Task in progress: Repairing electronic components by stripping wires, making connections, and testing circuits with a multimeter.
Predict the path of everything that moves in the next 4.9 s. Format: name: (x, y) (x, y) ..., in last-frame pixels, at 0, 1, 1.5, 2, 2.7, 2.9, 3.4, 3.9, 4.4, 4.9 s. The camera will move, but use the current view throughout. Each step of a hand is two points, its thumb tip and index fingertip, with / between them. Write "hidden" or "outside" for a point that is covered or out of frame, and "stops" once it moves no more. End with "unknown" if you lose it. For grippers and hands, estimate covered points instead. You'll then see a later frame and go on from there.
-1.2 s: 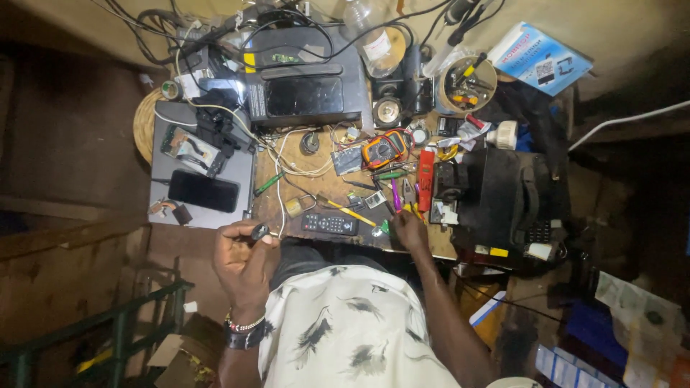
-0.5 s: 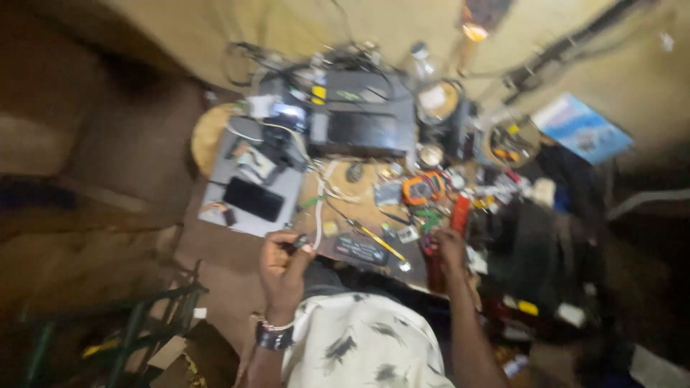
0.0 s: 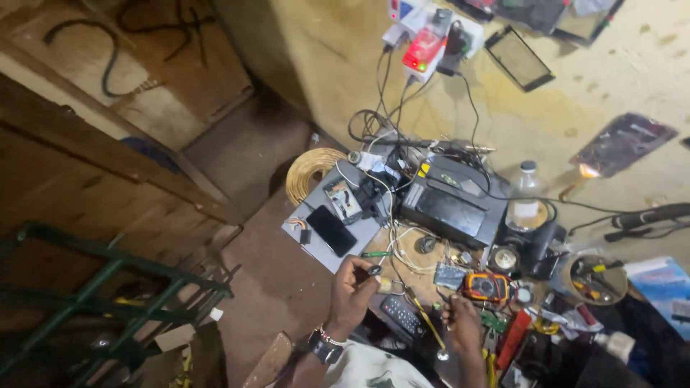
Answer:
small round black component: (374, 271) (383, 277) (338, 228) (289, 202) (321, 330) (327, 359) (324, 387) outside outside outside
left hand: (377, 278)/(370, 271) (382, 284)/(380, 275) (337, 237)/(335, 229) (289, 206)/(288, 200) (325, 333)/(322, 329) (328, 367)/(325, 360) outside outside outside outside
right hand: (454, 299)/(452, 298) (439, 281)/(433, 285) (400, 244)/(396, 245) (351, 230)/(347, 232) (374, 307)/(372, 310) (367, 333)/(367, 334) (369, 351)/(366, 352) (388, 350)/(384, 350) (387, 351)/(386, 351) (377, 350)/(375, 349)

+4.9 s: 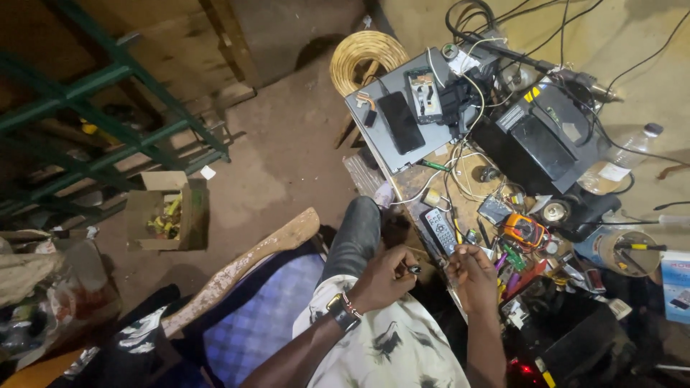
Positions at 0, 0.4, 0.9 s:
small round black component: (414, 269) (406, 263) (409, 251)
left hand: (414, 278)/(413, 266) (407, 271)/(406, 262) (410, 261)/(408, 248)

